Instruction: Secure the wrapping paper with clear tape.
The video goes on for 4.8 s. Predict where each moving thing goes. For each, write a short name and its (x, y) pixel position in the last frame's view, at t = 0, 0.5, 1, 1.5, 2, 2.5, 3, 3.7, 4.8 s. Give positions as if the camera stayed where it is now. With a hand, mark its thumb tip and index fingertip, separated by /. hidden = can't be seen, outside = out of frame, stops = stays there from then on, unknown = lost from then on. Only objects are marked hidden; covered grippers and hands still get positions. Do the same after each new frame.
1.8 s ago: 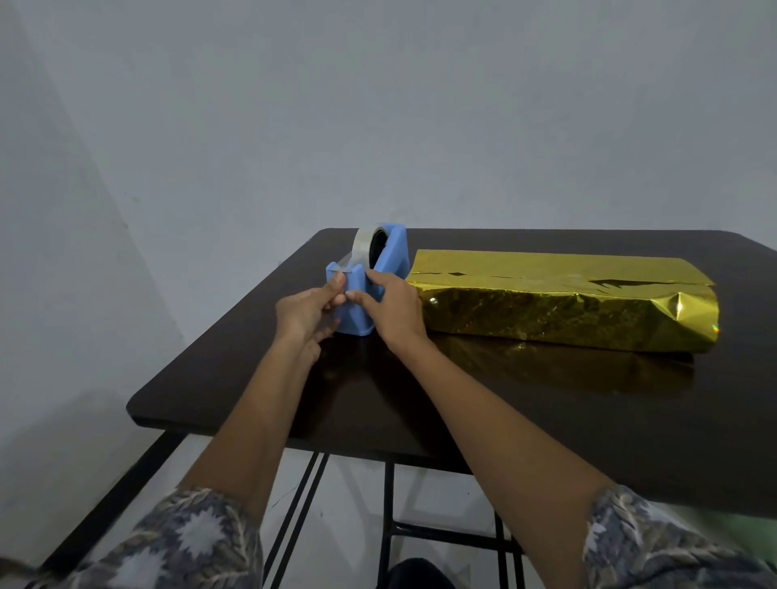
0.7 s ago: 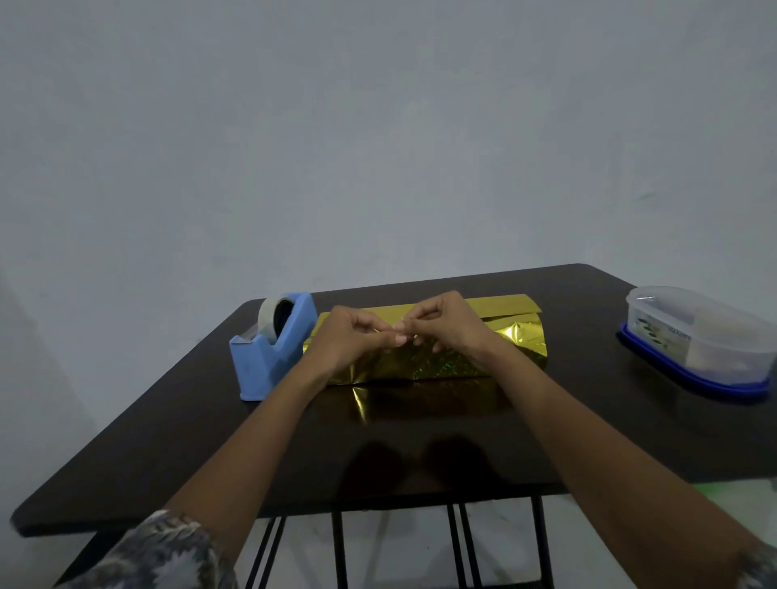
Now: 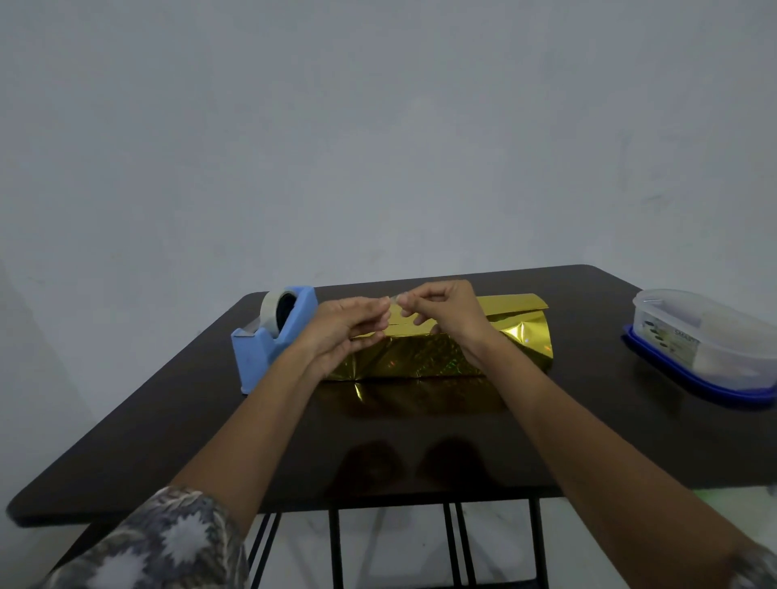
strip of clear tape: (393, 301) (387, 300) (391, 322) (395, 323) (396, 327) (396, 329) (386, 328) hidden hidden
left hand: (389, 303)/(392, 309) (385, 298)/(374, 305) (398, 312)/(379, 315) (402, 312)/(380, 318) (397, 325)/(378, 323) (399, 324)/(380, 321) (362, 327)/(327, 325) (308, 299)/(290, 316) (265, 316)/(257, 323)
right hand: (400, 295)/(399, 302) (404, 333)/(417, 295) (405, 344)/(415, 310) (406, 346)/(406, 312) (406, 348)/(407, 313) (406, 347)/(407, 313) (407, 347)/(406, 313) (402, 355)/(396, 312) (254, 350)/(273, 330)

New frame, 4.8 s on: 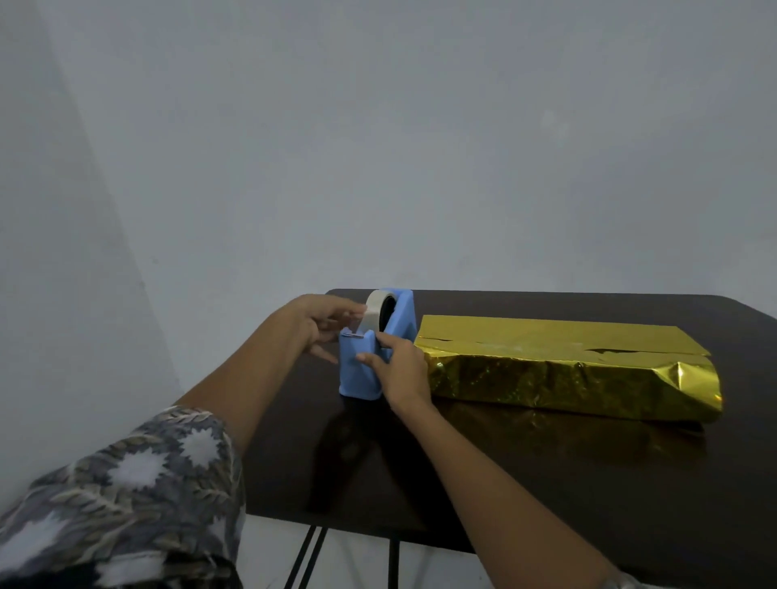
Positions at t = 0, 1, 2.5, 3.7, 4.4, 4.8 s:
box wrapped in gold foil paper: (567, 367) (567, 367) (567, 367) (535, 362) stops
strip of clear tape: hidden (348, 337) (655, 322) (622, 344) stops
left hand: (371, 316)/(362, 322) (354, 341)/(352, 359) (650, 300)/(627, 306) (627, 335)/(601, 338) (627, 344)/(598, 343) (620, 346)/(600, 342)
right hand: (357, 350)/(373, 331) (364, 352)/(375, 328) (681, 316)/(676, 326) (630, 350)/(641, 366) stops

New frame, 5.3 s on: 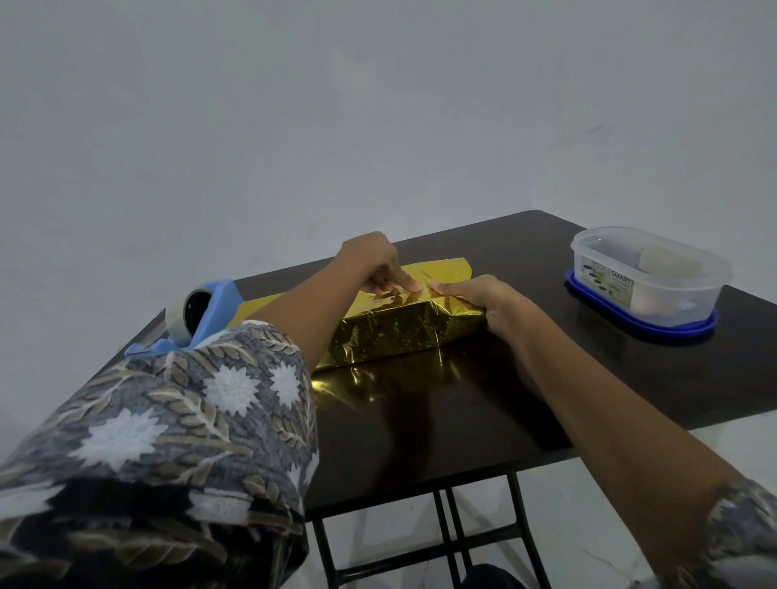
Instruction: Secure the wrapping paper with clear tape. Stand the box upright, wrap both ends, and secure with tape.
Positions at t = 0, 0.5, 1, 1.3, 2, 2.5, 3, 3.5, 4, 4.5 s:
box wrapped in gold foil paper: (357, 319) (357, 319) (358, 323) (351, 321) (351, 321) (351, 321) (345, 320) (395, 369) (396, 363) (398, 362)
left hand: (423, 280)/(394, 285) (399, 288)/(359, 290) (382, 300)/(360, 301) (340, 268)/(344, 265) (278, 326)/(275, 288) (296, 348)/(301, 306) (343, 330)/(333, 296) (363, 262)/(346, 296) (362, 309)/(368, 318) (361, 308)/(368, 316)
right hand: (424, 285)/(452, 295) (420, 286)/(451, 292) (427, 285)/(451, 292) (436, 232)/(451, 212) (341, 321)/(352, 271) (396, 320)/(391, 284) (430, 271)/(445, 244) (435, 270)/(437, 286) (428, 264)/(411, 285) (422, 253)/(426, 270)

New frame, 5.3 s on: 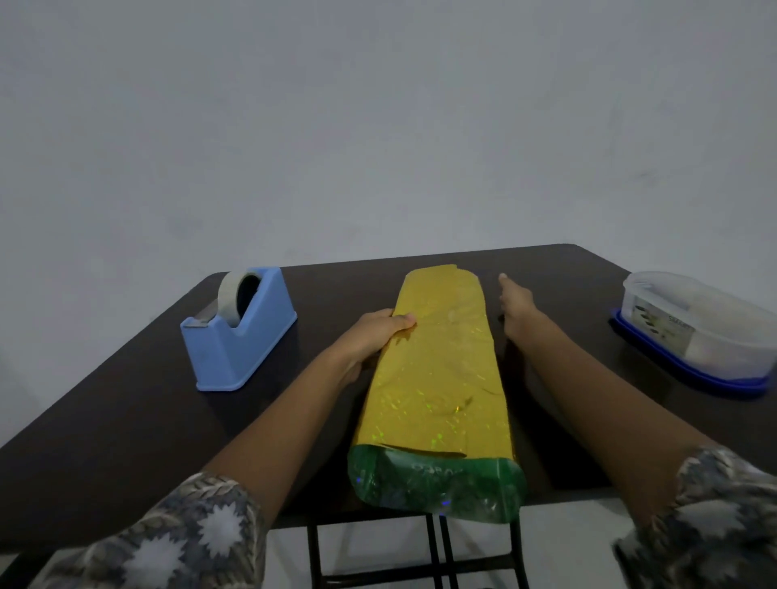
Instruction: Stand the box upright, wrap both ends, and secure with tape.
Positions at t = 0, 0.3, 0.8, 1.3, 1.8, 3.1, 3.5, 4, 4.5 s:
box wrapped in gold foil paper: (438, 379) (432, 377) (422, 265) (411, 281) (409, 283) (403, 288) (397, 289) (402, 291) (405, 297)
left hand: (414, 315)/(417, 324) (404, 280)/(428, 310) (398, 245)/(373, 183) (388, 279)/(377, 230) (378, 286)/(378, 234) (403, 221)/(372, 193) (402, 219)/(361, 185) (400, 214)/(354, 174) (350, 134)/(307, 140)
right hand: (498, 276)/(502, 291) (466, 283)/(443, 304) (444, 225)/(477, 172) (460, 191)/(450, 193) (419, 192)/(403, 176) (413, 205)/(412, 190) (393, 221)/(400, 189) (389, 227)/(399, 182) (383, 234)/(398, 191)

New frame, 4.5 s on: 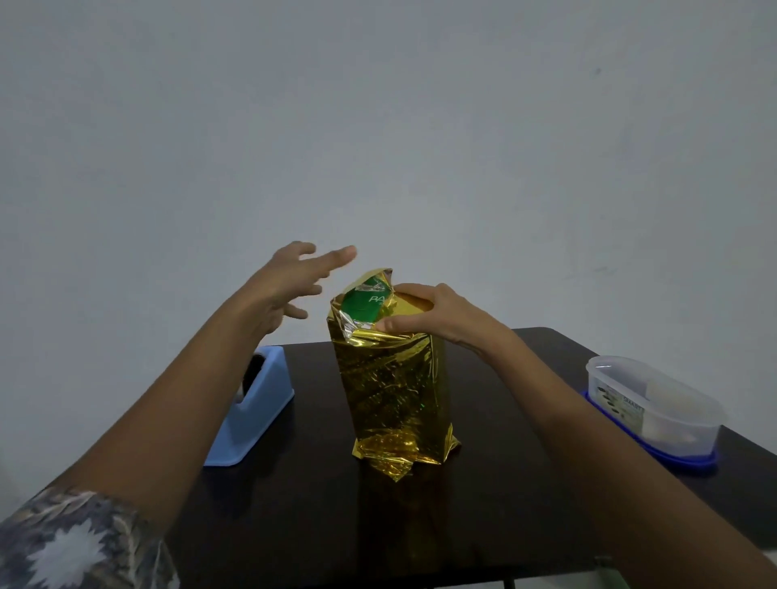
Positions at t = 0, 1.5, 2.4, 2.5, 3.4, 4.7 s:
strip of clear tape: hidden hidden (214, 383) (214, 387) (211, 401) (387, 299)
left hand: (353, 251)/(317, 249) (230, 382)/(225, 386) (208, 391)/(204, 395) (207, 399)/(205, 403) (219, 402)/(213, 421) (397, 293)/(379, 305)
right hand: (376, 325)/(389, 288) (377, 317)/(393, 286) (375, 318)/(394, 285) (376, 316)/(396, 285) (386, 309)/(399, 286) (377, 319)/(398, 285)

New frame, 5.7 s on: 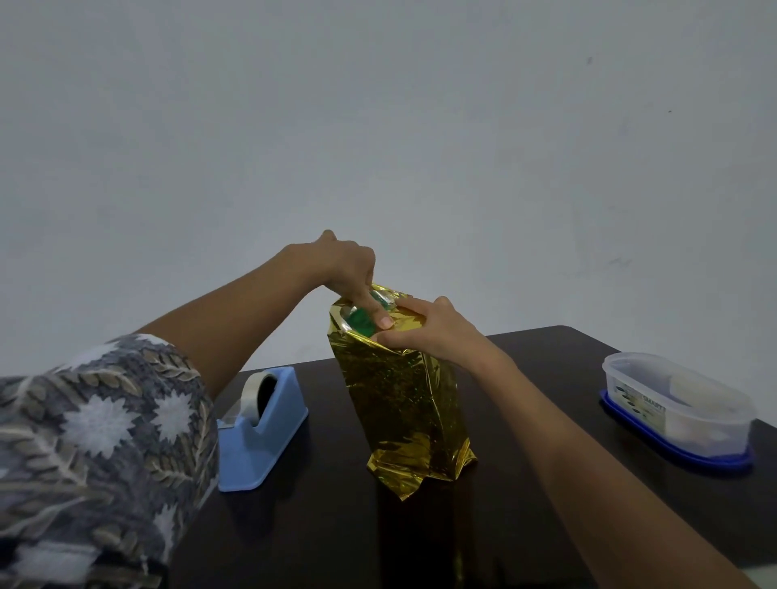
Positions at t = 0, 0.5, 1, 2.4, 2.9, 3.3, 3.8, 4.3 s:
left hand: (392, 320)/(353, 297) (382, 313)/(350, 301) (404, 301)/(365, 306) (291, 244)/(294, 250) (347, 310)/(358, 310) (355, 321)/(373, 308) (363, 322)/(383, 308) (381, 338)/(397, 306)
right hand: (372, 335)/(395, 295) (380, 331)/(398, 296) (370, 337)/(389, 304) (396, 365)/(445, 281) (389, 370)/(434, 278) (391, 376)/(435, 277) stops

